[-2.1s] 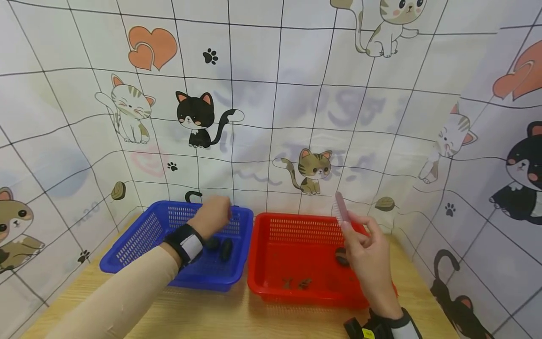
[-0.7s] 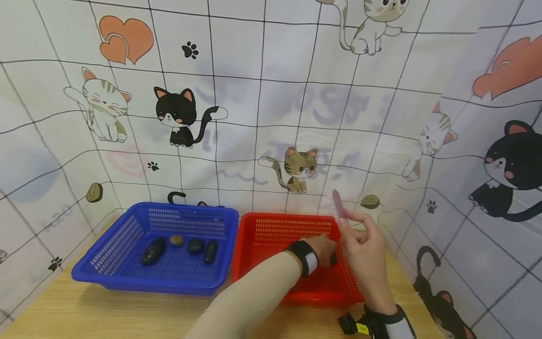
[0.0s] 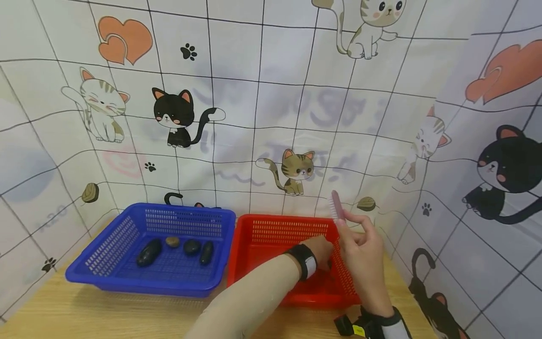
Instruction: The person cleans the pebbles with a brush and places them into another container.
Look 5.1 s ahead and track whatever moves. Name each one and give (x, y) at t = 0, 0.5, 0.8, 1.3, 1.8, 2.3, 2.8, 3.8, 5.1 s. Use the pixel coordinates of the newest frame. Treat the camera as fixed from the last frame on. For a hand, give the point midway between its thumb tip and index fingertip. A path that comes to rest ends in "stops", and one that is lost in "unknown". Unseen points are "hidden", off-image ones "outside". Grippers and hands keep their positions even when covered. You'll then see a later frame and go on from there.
small pink scrub brush: (340, 213) (338, 213) (337, 213) (328, 215) (297, 230) (278, 242) (277, 240) (282, 238) (277, 240)
dark oval pebble: (324, 259) (321, 258) (315, 248) (286, 230) (268, 236) (257, 233) (256, 231) (264, 239) (262, 239)
left hand: (331, 268) (325, 265) (322, 254) (299, 232) (277, 229) (266, 226) (266, 227) (270, 231) (269, 231)
right hand: (343, 216) (342, 216) (341, 217) (332, 220) (299, 235) (279, 247) (279, 247) (282, 244) (277, 247)

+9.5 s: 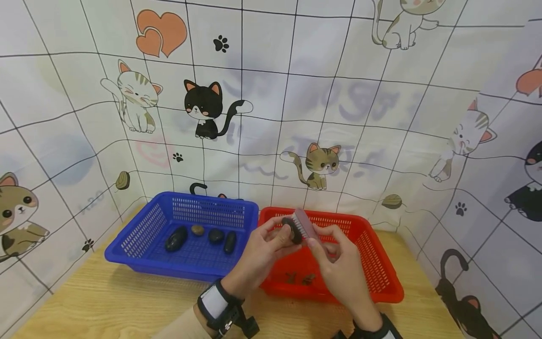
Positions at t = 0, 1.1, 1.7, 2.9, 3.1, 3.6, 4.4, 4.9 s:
left hand: (295, 222) (296, 234) (295, 221) (293, 219) (293, 219) (293, 221) (295, 221) (300, 228)

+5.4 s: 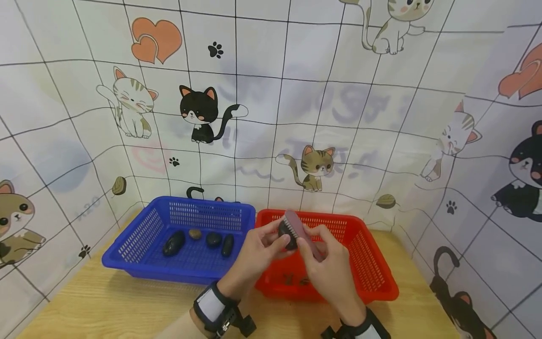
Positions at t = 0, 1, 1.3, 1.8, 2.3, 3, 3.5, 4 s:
dark oval pebble: (287, 234) (284, 236) (286, 234) (291, 236) (294, 235) (287, 228) (284, 227) (281, 224)
right hand: (301, 238) (303, 250) (309, 245) (308, 241) (310, 239) (307, 242) (303, 241) (300, 239)

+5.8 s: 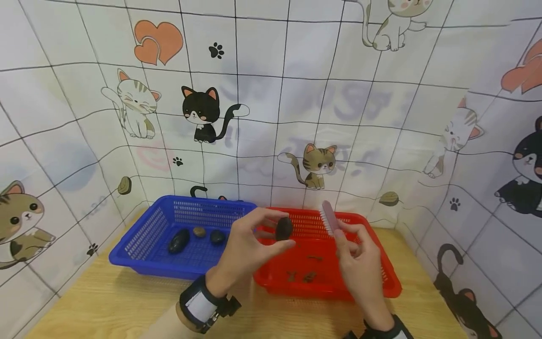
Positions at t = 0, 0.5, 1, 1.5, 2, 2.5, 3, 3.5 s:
small pink scrub brush: (332, 223) (335, 221) (335, 222) (336, 220) (337, 221) (337, 222) (335, 232) (334, 239)
dark oval pebble: (284, 230) (238, 216) (223, 224) (207, 246) (209, 256) stops
left hand: (293, 231) (249, 217) (228, 229) (218, 249) (214, 252) (233, 236) (242, 238) (239, 238)
right hand: (339, 227) (342, 226) (342, 226) (343, 225) (344, 225) (345, 227) (340, 236) (339, 243)

